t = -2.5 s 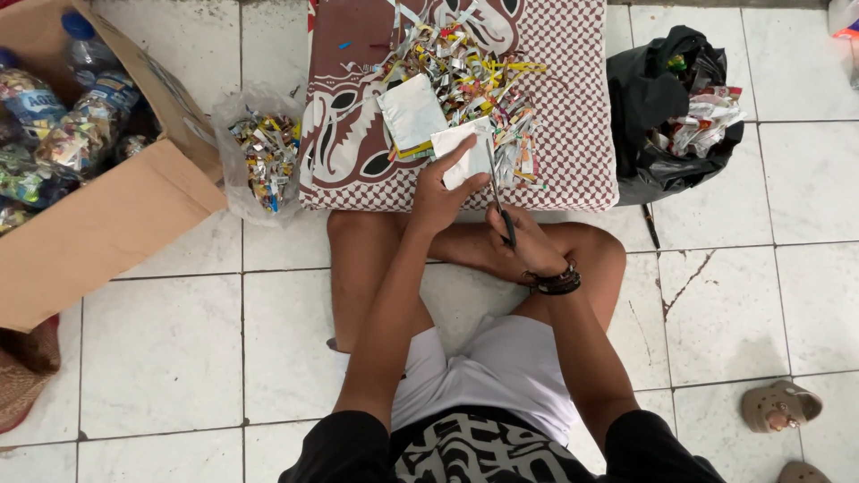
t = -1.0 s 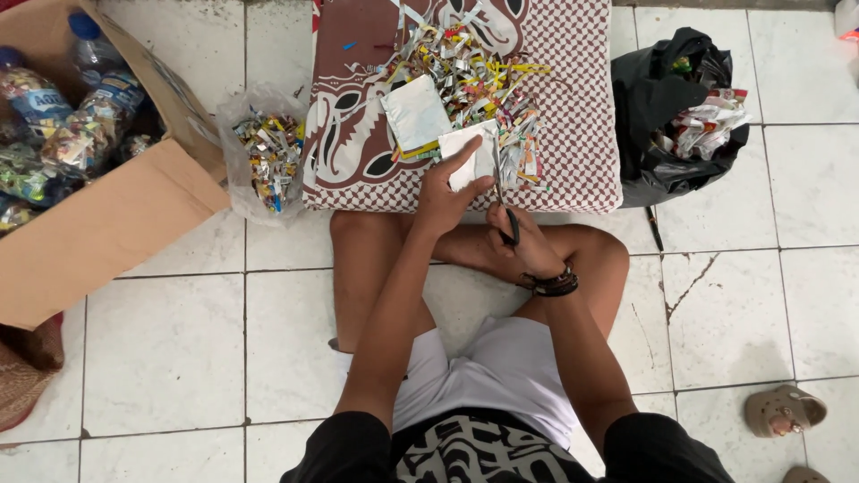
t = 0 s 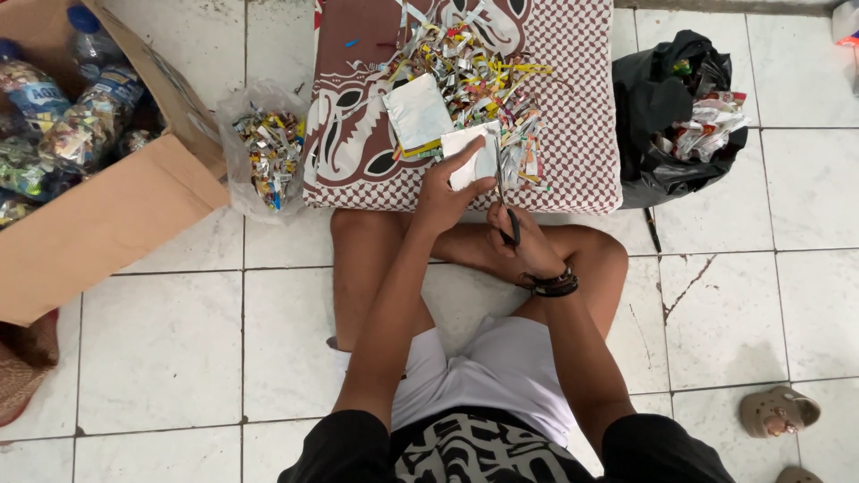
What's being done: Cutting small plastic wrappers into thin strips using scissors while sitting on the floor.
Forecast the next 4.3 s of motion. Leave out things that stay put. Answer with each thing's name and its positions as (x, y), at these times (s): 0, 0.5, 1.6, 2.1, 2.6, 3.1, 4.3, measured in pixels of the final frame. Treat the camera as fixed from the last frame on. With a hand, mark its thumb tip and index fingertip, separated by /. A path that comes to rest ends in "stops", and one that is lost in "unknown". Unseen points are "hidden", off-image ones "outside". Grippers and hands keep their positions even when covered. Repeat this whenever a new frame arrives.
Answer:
black-handled scissors: (503, 203) (501, 203) (511, 208) (521, 206) (527, 208) (511, 209) (500, 196)
silvery white plastic wrapper: (471, 154) (466, 155) (465, 149) (454, 141) (455, 142) (454, 143) (465, 152)
left hand: (497, 179)/(482, 136) (493, 178)/(479, 135) (492, 173)/(474, 131) (478, 166)/(458, 125) (477, 165)/(459, 124) (471, 161)/(461, 126) (485, 172)/(473, 133)
right hand: (502, 201)/(495, 230) (496, 206)/(494, 234) (507, 210)/(503, 236) (534, 209)/(517, 236) (566, 211)/(520, 242) (536, 211)/(505, 242) (501, 194)/(487, 226)

